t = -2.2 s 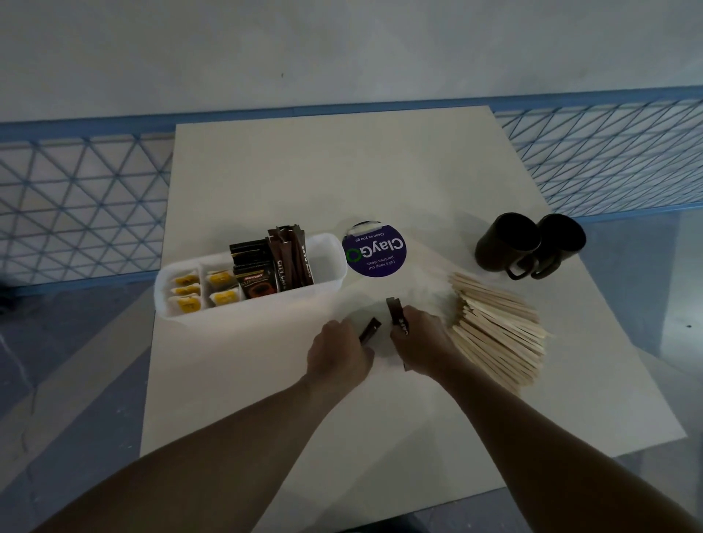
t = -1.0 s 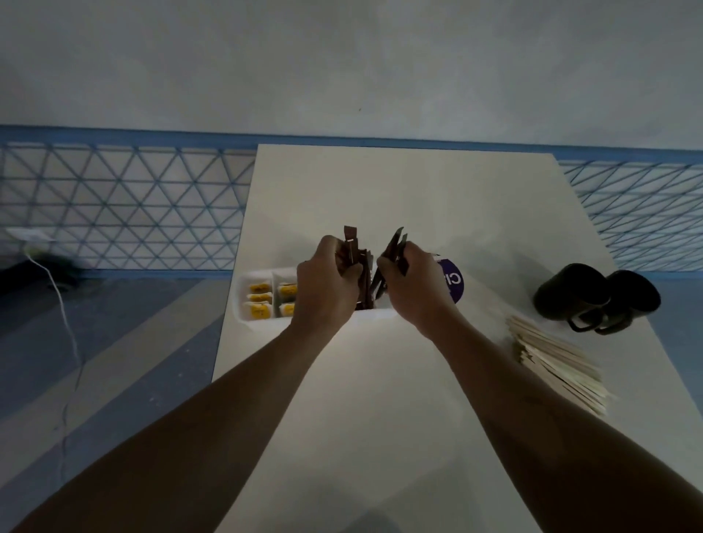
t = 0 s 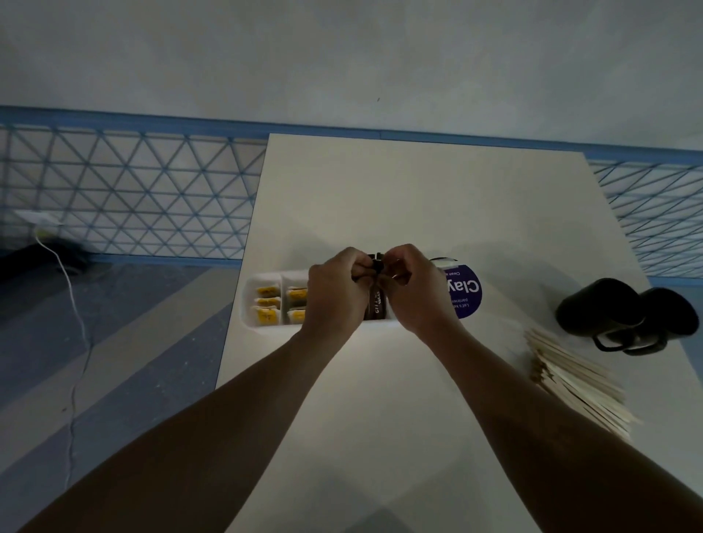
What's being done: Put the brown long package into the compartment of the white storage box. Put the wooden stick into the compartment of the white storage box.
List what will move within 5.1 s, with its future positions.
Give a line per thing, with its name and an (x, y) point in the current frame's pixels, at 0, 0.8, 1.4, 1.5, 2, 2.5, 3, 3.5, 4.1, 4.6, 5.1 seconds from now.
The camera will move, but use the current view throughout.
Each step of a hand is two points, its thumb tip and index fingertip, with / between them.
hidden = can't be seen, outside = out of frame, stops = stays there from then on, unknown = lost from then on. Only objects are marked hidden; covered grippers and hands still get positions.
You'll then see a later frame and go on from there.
bunch of wooden sticks: hidden hidden hidden hidden hidden hidden hidden hidden hidden (528, 397) (505, 363)
bunch of wooden sticks: hidden hidden hidden hidden hidden hidden hidden hidden (595, 372) (593, 371) (565, 346)
pile of wooden sticks: (579, 384) (579, 384) (579, 384) (579, 384) (579, 384) (600, 424) (602, 425) (606, 429) (620, 440) (583, 369) (583, 369)
left hand: (366, 273)/(371, 261) (368, 272)/(364, 243) (431, 331)/(429, 318) (446, 347)/(442, 333) (523, 419)/(512, 412) (577, 428)/(566, 426) (568, 407)/(543, 403) (550, 400)/(536, 393) (548, 401)/(537, 394) (537, 385)/(523, 376) (512, 348)/(523, 345)
right hand: (382, 277)/(385, 260) (397, 285)/(398, 259) (450, 355)/(451, 335) (466, 368)/(465, 352) (576, 411)/(572, 391) (605, 406)/(595, 384) (584, 415)/(579, 416) (574, 407)/(572, 407) (584, 403)/(587, 410) (591, 390)/(586, 388) (567, 359)/(559, 357)

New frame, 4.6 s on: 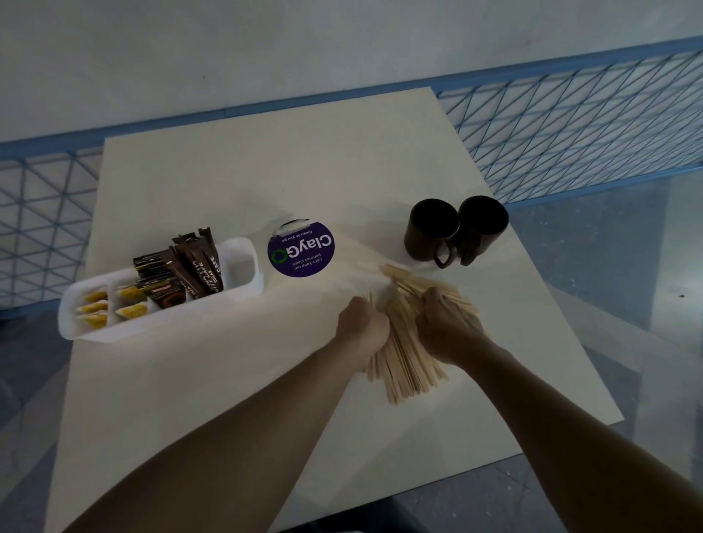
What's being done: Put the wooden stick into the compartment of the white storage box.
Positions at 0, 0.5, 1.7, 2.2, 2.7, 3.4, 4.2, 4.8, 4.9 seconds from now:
bunch of wooden sticks: (371, 330) (333, 303) (199, 212) (220, 265) hidden hidden hidden hidden hidden
bunch of wooden sticks: (424, 289) (387, 272) (239, 207) (234, 223) hidden hidden hidden hidden hidden
left hand: (373, 316)/(369, 311) (336, 288)/(347, 282) (200, 204)/(215, 209) (210, 215)/(217, 206) (196, 212)/(199, 195) (229, 210)/(236, 206) (385, 328)/(385, 327) (409, 328)/(390, 332) (417, 330)/(390, 328)
right hand: (422, 307)/(423, 307) (389, 284)/(385, 285) (232, 210)/(213, 218) (232, 229)/(219, 229) (248, 243)/(231, 213) (284, 249)/(272, 239) (438, 311)/(418, 288) (429, 314)/(426, 301) (425, 314)/(426, 308)

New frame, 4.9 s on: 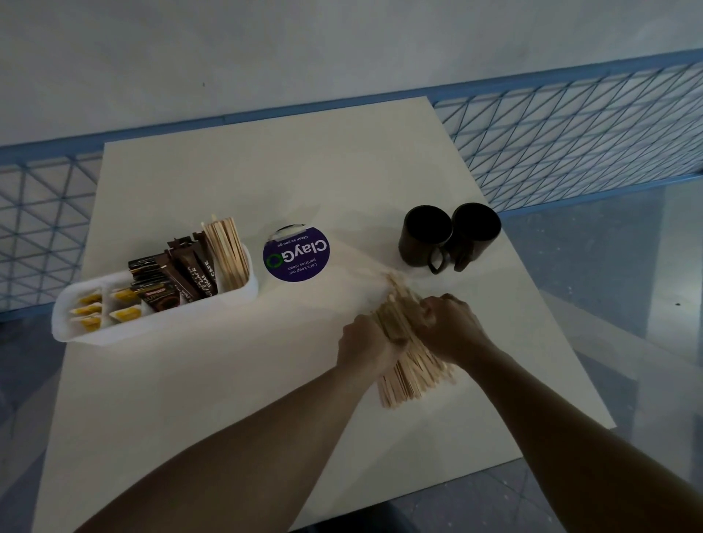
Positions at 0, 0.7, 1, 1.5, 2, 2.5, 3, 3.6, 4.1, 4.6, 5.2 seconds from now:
bunch of wooden sticks: hidden hidden (386, 351) (373, 346) (366, 352) (357, 346) (308, 293) (198, 234) (196, 235) (205, 259) hidden
bunch of wooden sticks: hidden hidden (413, 301) (407, 296) (405, 302) (400, 294) (356, 251) (254, 212) (235, 219) (223, 254) hidden
left hand: (409, 335)/(383, 332) (385, 319)/(381, 328) (381, 326)/(379, 327) (364, 328)/(366, 324) (359, 343)/(363, 336) (357, 331)/(353, 328) (305, 276)/(310, 268) (202, 215)/(203, 226) (199, 222)/(202, 233) (196, 223)/(194, 209) (193, 217)/(183, 201)
right hand: (418, 319)/(419, 313) (421, 325)/(413, 325) (418, 322)/(417, 322) (413, 310)/(418, 307) (413, 320)/(412, 326) (411, 299)/(403, 301) (358, 263)/(345, 266) (252, 210)/(237, 210) (227, 229)/(218, 227) (226, 227)/(217, 217) (238, 218)/(224, 189)

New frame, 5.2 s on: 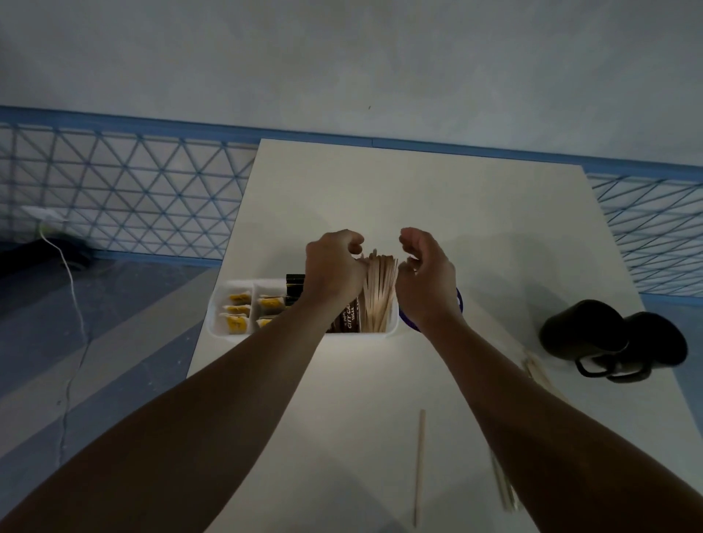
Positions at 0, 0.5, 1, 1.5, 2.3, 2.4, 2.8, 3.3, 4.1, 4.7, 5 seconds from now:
pile of wooden sticks: (507, 478) (507, 478) (507, 478) (507, 478) (528, 456) (522, 457) (510, 460) (492, 462) (481, 457) (487, 455) (490, 452)
left hand: (369, 254)/(359, 233) (365, 255)/(370, 255) (379, 247)/(379, 239) (435, 376)/(423, 372) (425, 430)/(418, 423) (428, 434)/(419, 420) (432, 437)/(424, 426) (432, 434)/(424, 420) (446, 415)/(435, 425) (475, 417)/(452, 406) (466, 408)/(458, 408)
right hand: (410, 266)/(403, 232) (393, 267)/(380, 276) (411, 282)/(405, 279) (471, 347)/(471, 335) (527, 433)/(547, 411) (526, 438)/(539, 413) (521, 441)/(526, 413) (517, 439)/(510, 440) (512, 439)/(505, 452) (511, 432)/(504, 441) (515, 430)/(510, 447)

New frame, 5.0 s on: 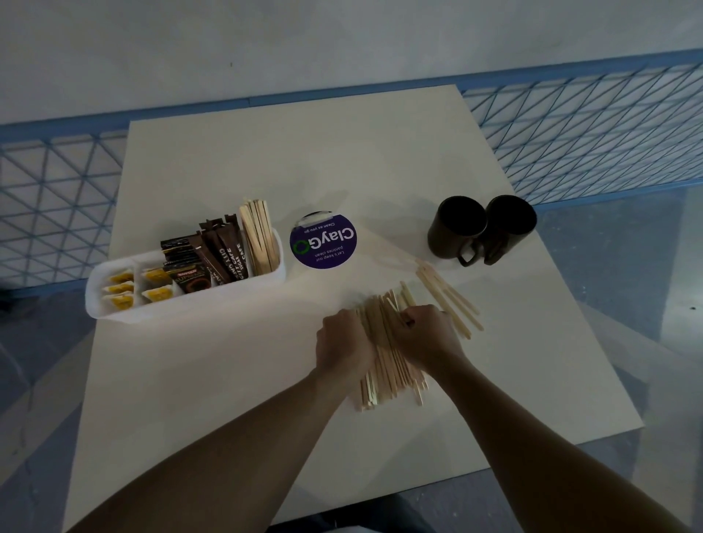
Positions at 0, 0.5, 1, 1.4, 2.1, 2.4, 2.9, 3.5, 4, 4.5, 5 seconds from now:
bunch of wooden sticks: (367, 363) (351, 346) (323, 323) (277, 234) (224, 207) (235, 217) hidden hidden hidden hidden hidden
bunch of wooden sticks: (406, 319) (410, 315) (395, 288) (333, 226) (265, 186) (260, 208) hidden hidden hidden hidden hidden
pile of wooden sticks: (388, 352) (375, 360) stops
left hand: (358, 319)/(356, 323) (349, 323)/(348, 324) (331, 304)/(329, 293) (278, 218)/(289, 212) (227, 201)/(239, 193) (234, 212)/(242, 202) (221, 206)/(216, 181) (236, 204)/(247, 201) (230, 197)/(222, 174) (284, 209)/(287, 208) (364, 312)/(343, 301)
right hand: (406, 327)/(400, 341) (411, 318)/(403, 330) (395, 295)/(388, 292) (328, 233)/(318, 228) (264, 191)/(251, 186) (250, 221)/(242, 211) (263, 201)/(261, 180) (261, 225)/(251, 209) (272, 232)/(269, 210) (323, 260)/(321, 245) (432, 312)/(442, 275)

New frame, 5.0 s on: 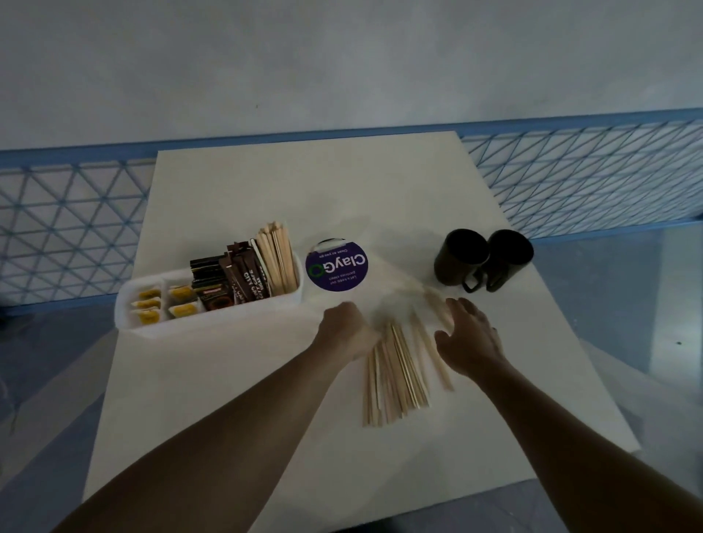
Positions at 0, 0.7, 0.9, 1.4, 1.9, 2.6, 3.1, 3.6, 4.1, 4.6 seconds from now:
bunch of wooden sticks: hidden hidden hidden hidden (374, 368) (366, 365) (350, 356) (331, 283) (263, 218) (261, 236)
bunch of wooden sticks: hidden hidden hidden hidden (413, 342) (432, 339) (430, 336) (377, 283) (309, 231) (289, 234)
left hand: (378, 332)/(358, 322) (378, 355)/(364, 352) (374, 356)/(364, 354) (367, 347)/(364, 351) (375, 348)/(369, 346) (368, 356)/(360, 341) (361, 341)/(354, 343) (331, 277)/(346, 277) (259, 211)/(271, 201) (263, 236)/(271, 240)
right hand: (440, 334)/(449, 300) (400, 353)/(411, 349) (409, 352)/(415, 352) (409, 340)/(417, 353) (410, 343)/(415, 352) (427, 327)/(428, 328) (425, 318)/(418, 321) (374, 286)/(360, 289) (308, 231)/(290, 232) (287, 240)/(269, 234)

